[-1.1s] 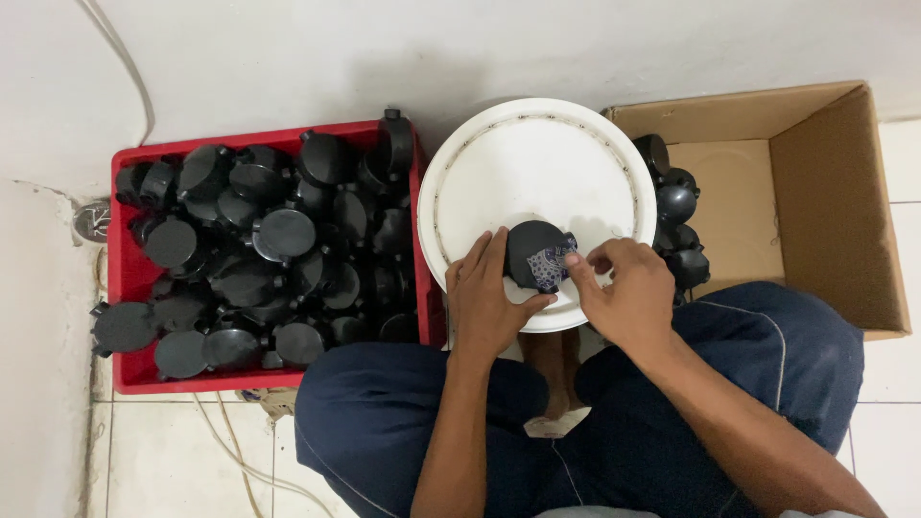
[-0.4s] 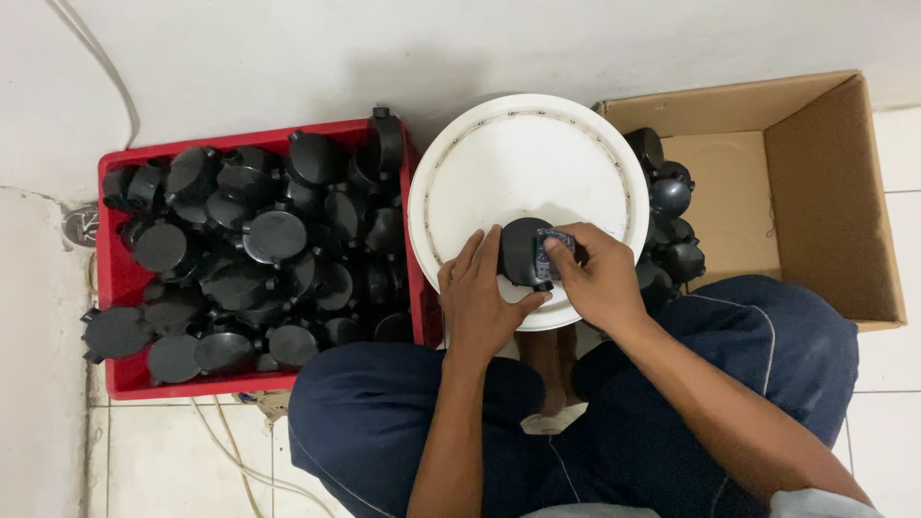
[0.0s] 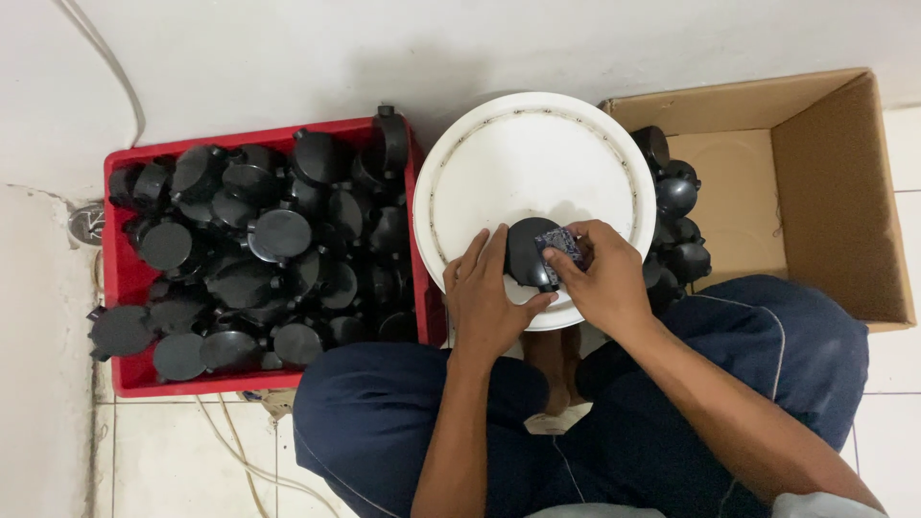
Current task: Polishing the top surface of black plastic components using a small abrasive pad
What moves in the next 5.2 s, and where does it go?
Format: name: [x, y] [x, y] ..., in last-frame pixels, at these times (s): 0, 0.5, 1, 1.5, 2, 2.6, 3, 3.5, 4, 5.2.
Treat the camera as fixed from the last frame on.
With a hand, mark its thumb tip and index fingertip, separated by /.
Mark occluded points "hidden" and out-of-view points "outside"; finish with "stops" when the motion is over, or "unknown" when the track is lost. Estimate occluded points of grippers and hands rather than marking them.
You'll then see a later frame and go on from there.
small patterned abrasive pad: [560, 248] [552, 250] [559, 265] [557, 250] [545, 272] [553, 293] [560, 268] [553, 243] [549, 238] [559, 247]
left hand: [554, 299]/[503, 228] [556, 300]/[503, 229] [556, 298]/[503, 229] [554, 300]/[503, 228] [521, 260]/[521, 238] [549, 291]/[543, 275] [554, 286]/[523, 242] [546, 300]/[498, 223] stops
right hand: [551, 253]/[569, 234] [571, 253]/[551, 252] [563, 258]/[578, 238] [557, 253]/[568, 234] [556, 269]/[551, 262] [561, 287]/[560, 277] [563, 259]/[568, 262] [550, 230]/[574, 236] [547, 222]/[573, 229] [557, 231]/[578, 241]

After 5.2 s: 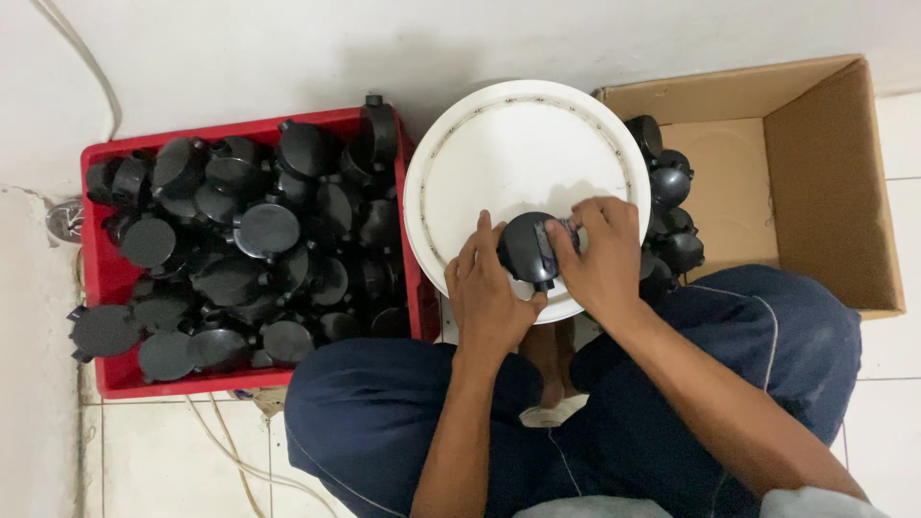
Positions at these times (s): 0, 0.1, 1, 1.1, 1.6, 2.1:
small patterned abrasive pad: [553, 239] [556, 260] [557, 237] [561, 253] stops
right hand: [550, 223]/[572, 233] [557, 243]/[579, 254] [554, 223]/[570, 211] [559, 236]/[573, 224] [557, 233]/[574, 218] [554, 236]/[574, 208]

